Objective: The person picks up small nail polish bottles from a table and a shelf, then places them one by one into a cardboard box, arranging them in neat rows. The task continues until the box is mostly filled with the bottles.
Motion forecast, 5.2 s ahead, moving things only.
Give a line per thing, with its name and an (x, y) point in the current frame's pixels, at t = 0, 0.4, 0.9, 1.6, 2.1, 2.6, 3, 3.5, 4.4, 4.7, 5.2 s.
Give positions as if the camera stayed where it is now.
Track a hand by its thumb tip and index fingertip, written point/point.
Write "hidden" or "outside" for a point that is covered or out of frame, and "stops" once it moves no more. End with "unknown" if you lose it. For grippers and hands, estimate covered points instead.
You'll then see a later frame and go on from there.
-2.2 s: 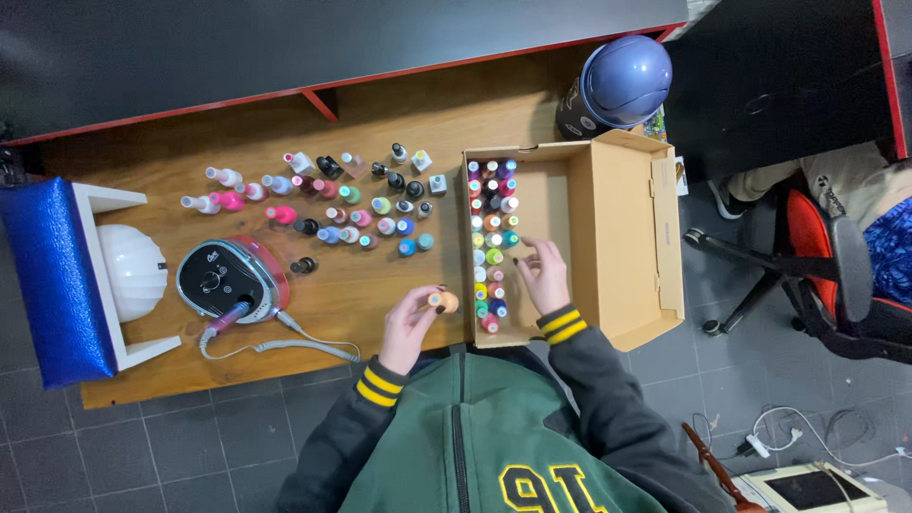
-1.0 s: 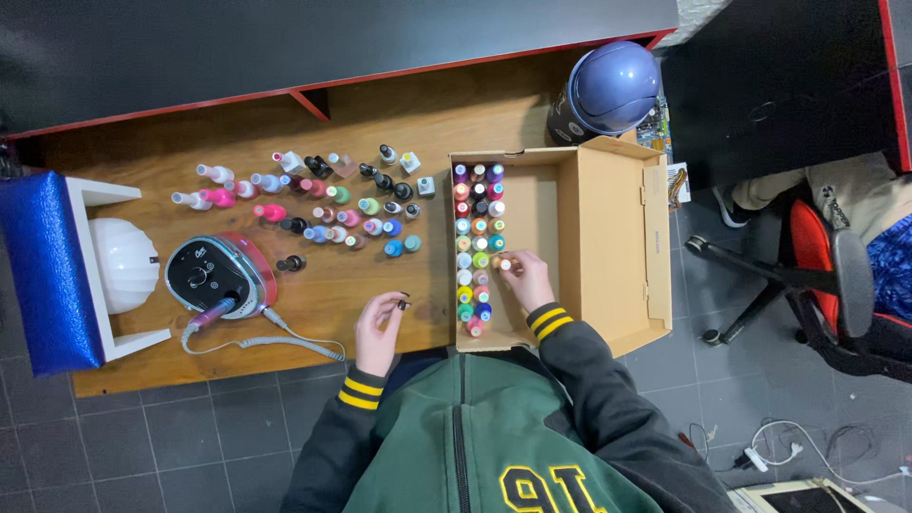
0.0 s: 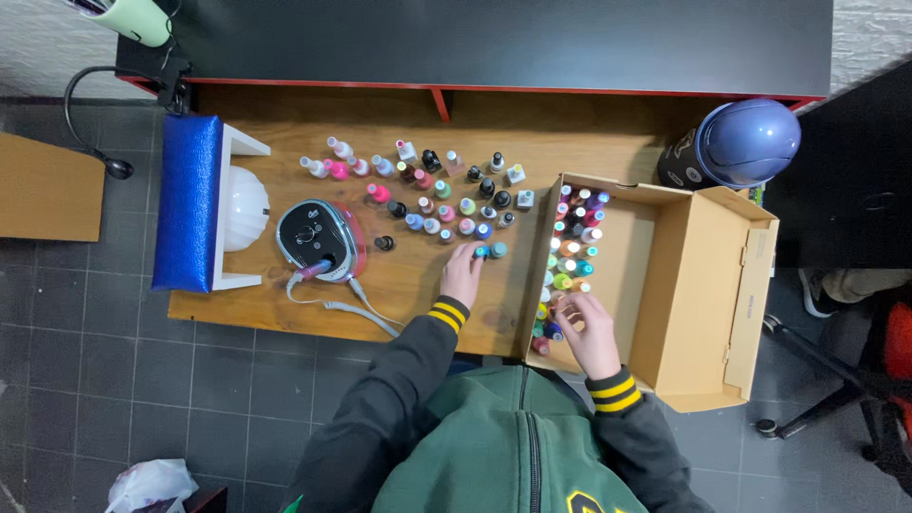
bright blue nail polish bottle: (482, 252) (488, 287) (521, 297) (593, 312) (580, 303) stops
gray-teal nail polish bottle: (499, 249) (499, 249) (499, 249) (499, 254) (472, 282) (504, 305) (560, 327) (588, 329) (573, 318) stops
left hand: (481, 259)/(484, 242) (482, 296)/(487, 281) (471, 268)/(475, 255) (497, 259)/(501, 246) (470, 287)/(476, 271) (502, 310)/(510, 295) (562, 337)/(568, 309) (574, 328)/(576, 294) (476, 294)/(477, 274) (427, 263)/(423, 249) (383, 245)/(379, 232)
right hand: (559, 312)/(560, 309) (502, 307)/(501, 285) (515, 305)/(514, 290) (586, 317)/(595, 304) (579, 308)/(583, 296) (584, 315)/(589, 297) (576, 336)/(581, 311) (597, 337)/(602, 320) (585, 327)/(590, 308) (568, 319)/(567, 306) (485, 304)/(478, 298)

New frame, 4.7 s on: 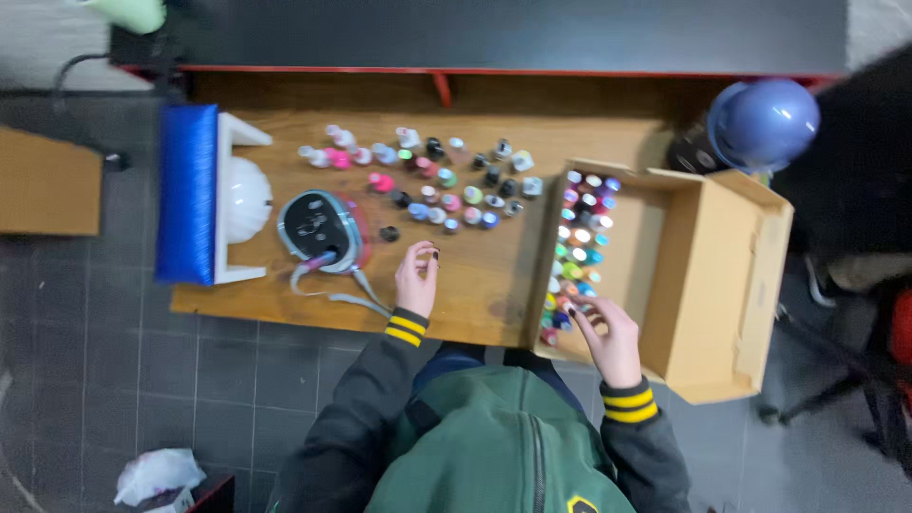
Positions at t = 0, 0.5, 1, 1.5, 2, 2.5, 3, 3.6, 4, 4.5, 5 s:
black nail polish bottle: (389, 234) (386, 235) (426, 282) (458, 270) (502, 282) (589, 322) (593, 337) (585, 332) (588, 332) hidden hidden
dusty mauve nail polish bottle: (450, 225) (450, 225) (450, 225) (446, 228) (454, 238) (472, 283) (508, 319) (537, 338) (563, 341) (587, 346) (577, 346)
left hand: (432, 258)/(428, 244) (387, 240)/(383, 227) (421, 285)/(425, 272) (429, 241)/(431, 220) (449, 240)/(453, 228) (461, 283)/(472, 272) (506, 324)/(512, 310) (539, 347)/(541, 334) (569, 352)/(573, 336) (583, 355)/(593, 342) (529, 343)/(536, 330)
right hand: (576, 314)/(575, 301) (492, 300)/(486, 294) (418, 295)/(415, 271) (448, 278)/(447, 263) (496, 287)/(494, 270) (584, 329)/(580, 310) (590, 341)/(584, 331) (590, 340)/(580, 325) (604, 342)/(593, 324) (589, 356)/(584, 339) (580, 353)/(573, 346)

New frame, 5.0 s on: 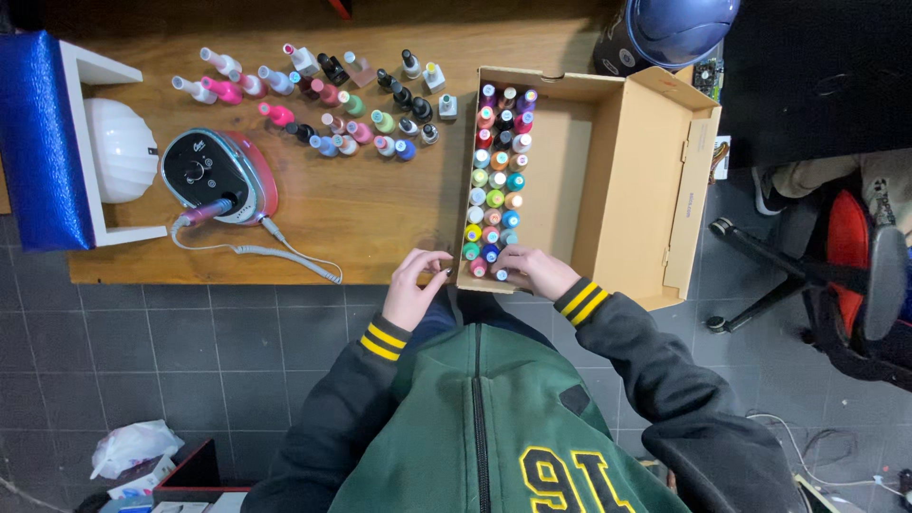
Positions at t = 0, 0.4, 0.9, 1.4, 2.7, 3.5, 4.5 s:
royal blue nail polish bottle: (405, 148) (405, 148) (405, 148) (405, 148) (378, 219) (345, 196) (327, 206)
pale pinkish-white nail polish bottle: (385, 145) (385, 145) (385, 145) (385, 145) (370, 211) (329, 193) (311, 204)
light green nail polish bottle: (382, 121) (382, 121) (382, 121) (382, 121) (382, 121) (357, 163) (319, 198)
left hand: (444, 273)/(449, 258) (443, 275)/(447, 261) (405, 262)/(410, 251) (341, 240)/(345, 230) (362, 222)/(375, 204) (323, 181)/(330, 177) (307, 191)/(314, 185)
right hand: (503, 279)/(495, 273) (504, 276)/(497, 272) (521, 247)/(514, 245) (402, 174)/(393, 152) (329, 191)/(326, 179) (357, 148)/(352, 134) (354, 136)/(343, 120)

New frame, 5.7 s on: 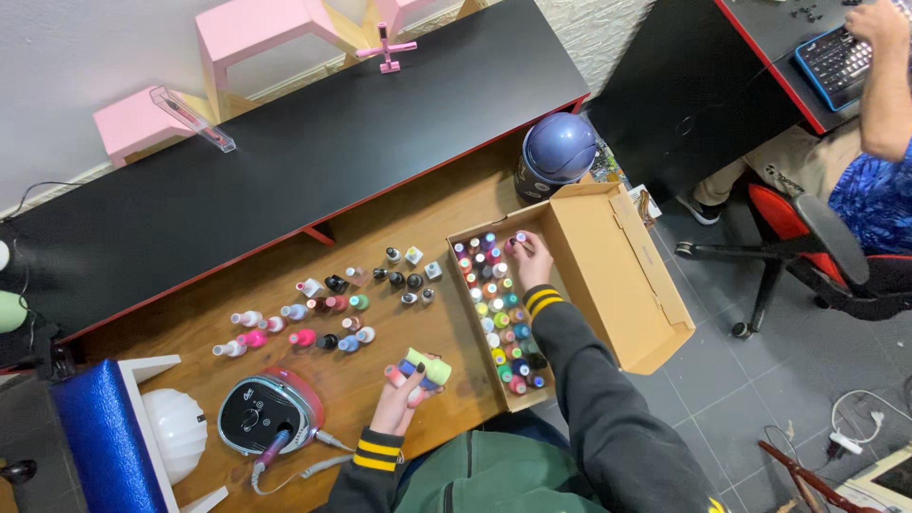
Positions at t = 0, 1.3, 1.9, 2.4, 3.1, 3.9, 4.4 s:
royal blue nail polish bottle: (418, 375) (490, 305) (457, 329) (464, 321) (519, 285) (515, 265) (515, 265)
pale pinkish-white nail polish bottle: (399, 379) hidden (444, 337) (442, 323) (472, 317) (471, 323) (510, 325)
light green nail polish bottle: (429, 366) (516, 298) (511, 255) stops
left hand: (424, 368)/(431, 359) (513, 315)/(502, 291) (470, 335)/(460, 324) (468, 317)/(467, 308) (495, 312)/(491, 295) (488, 338)/(478, 308) (521, 343)/(505, 298)
right hand: (516, 243)/(516, 234) (509, 315)/(511, 284) (509, 265)/(515, 248) (524, 269)/(527, 249) (516, 299)/(525, 274) (527, 283)/(531, 261) (516, 326)/(517, 312)

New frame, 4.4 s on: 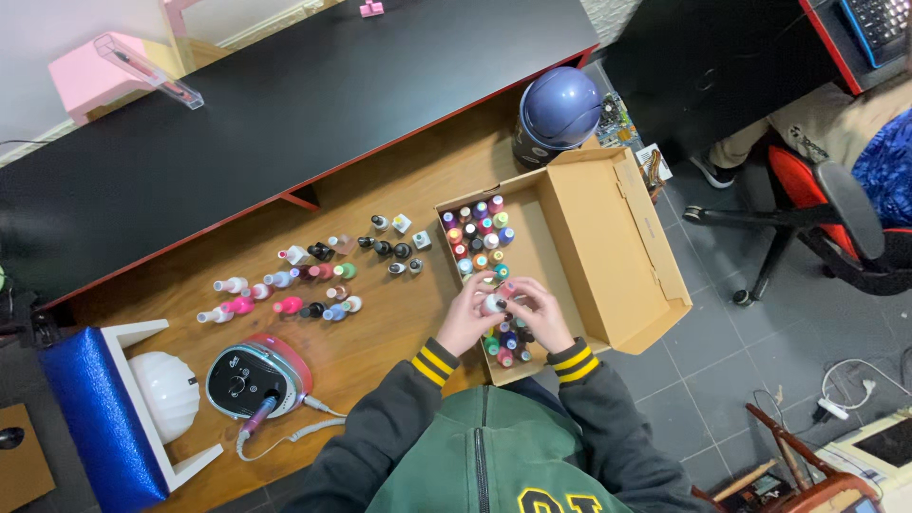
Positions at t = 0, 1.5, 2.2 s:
left hand: (506, 319)/(492, 272) (383, 335)/(374, 321) (334, 322)/(323, 312)
right hand: (502, 302)/(504, 288) (482, 293)/(481, 284) (393, 344)/(389, 337)

